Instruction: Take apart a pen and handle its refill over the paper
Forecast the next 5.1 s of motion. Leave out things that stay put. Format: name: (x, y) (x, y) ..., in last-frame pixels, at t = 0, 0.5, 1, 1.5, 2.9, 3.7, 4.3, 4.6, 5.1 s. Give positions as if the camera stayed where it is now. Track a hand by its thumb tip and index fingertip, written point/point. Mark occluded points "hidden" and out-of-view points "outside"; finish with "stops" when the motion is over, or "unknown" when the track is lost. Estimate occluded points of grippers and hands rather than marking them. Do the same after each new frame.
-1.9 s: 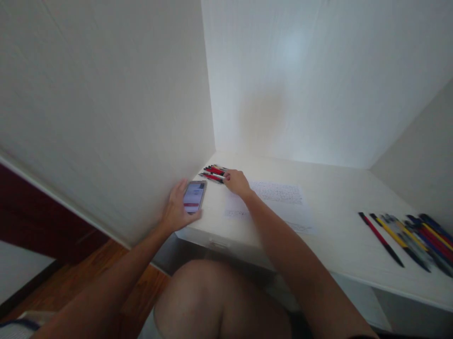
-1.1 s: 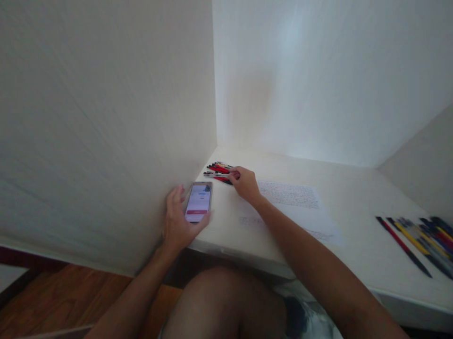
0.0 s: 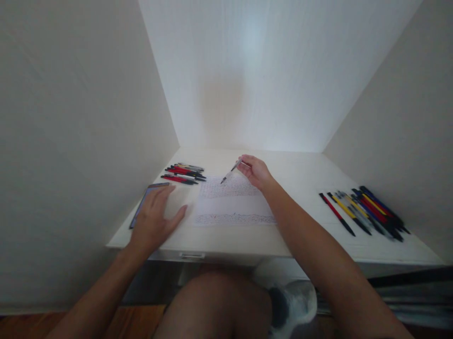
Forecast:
white and clear pen: (231, 170) (234, 170) (240, 173) (241, 176) (238, 167) (233, 171) (231, 169) (231, 174) (232, 176)
left hand: (187, 205)/(178, 187) (227, 180)/(228, 177) (241, 194)/(244, 177) (247, 196)/(249, 180) (235, 177)/(234, 185) (231, 180)/(234, 175) (228, 174)/(232, 171) (232, 176)/(233, 176) (232, 178)/(231, 180)
right hand: (243, 158)/(246, 156) (247, 156)/(252, 155) (242, 159)/(245, 158) (241, 162)/(243, 164) (241, 151)/(240, 158) (235, 162)/(234, 158) (235, 167)/(237, 160) (233, 168)/(238, 174) (231, 171)/(236, 177)

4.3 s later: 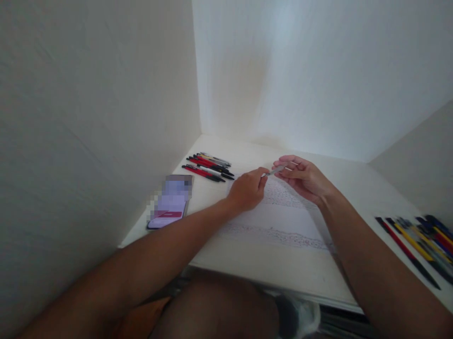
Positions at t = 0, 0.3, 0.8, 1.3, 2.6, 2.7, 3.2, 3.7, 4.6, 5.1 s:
white and clear pen: (273, 171) (270, 178) (271, 180) (277, 177) (286, 180) (284, 178) hidden hidden hidden hidden
thin black pen refill: hidden hidden hidden (269, 180) (270, 186) (269, 185) (274, 183) (266, 180) (277, 169) (288, 161)
left hand: (266, 177)/(269, 174) (271, 181)/(268, 179) (270, 183)/(265, 184) (267, 182)/(266, 182) (258, 186)/(257, 187) (257, 186)/(257, 187) (257, 185)/(257, 185) (251, 183)/(254, 183) (248, 190)/(260, 179) (256, 178)/(261, 171)
right hand: (281, 171)/(281, 161) (274, 171)/(277, 178) (272, 174)/(274, 182) (277, 178)/(277, 174) (284, 182)/(282, 178) (284, 182)/(281, 178) (271, 184)/(267, 184) (273, 180)/(268, 181) (280, 175)/(278, 175) (284, 168)/(285, 168)

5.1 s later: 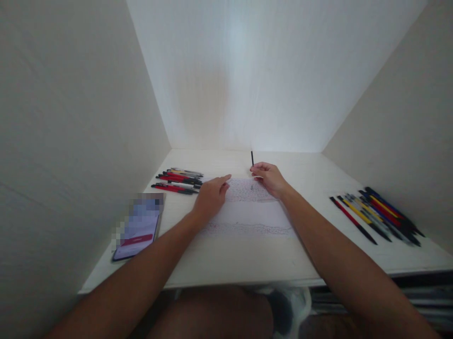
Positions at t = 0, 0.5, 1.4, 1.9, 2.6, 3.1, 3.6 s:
thin black pen refill: (253, 163) (247, 166) (241, 166) (263, 153) (249, 162) (241, 168) (244, 170)
left hand: (227, 184)/(231, 176) (224, 190)/(229, 187) (214, 190)/(218, 189) (231, 194)/(235, 189) (247, 197)/(245, 193) (245, 176)/(237, 177) (246, 175)/(241, 163)
right hand: (251, 170)/(252, 170) (248, 171)/(248, 172) (240, 175)/(243, 175) (259, 160)/(260, 162) (254, 166)/(253, 166) (248, 170)/(246, 171) (243, 171)/(239, 172)

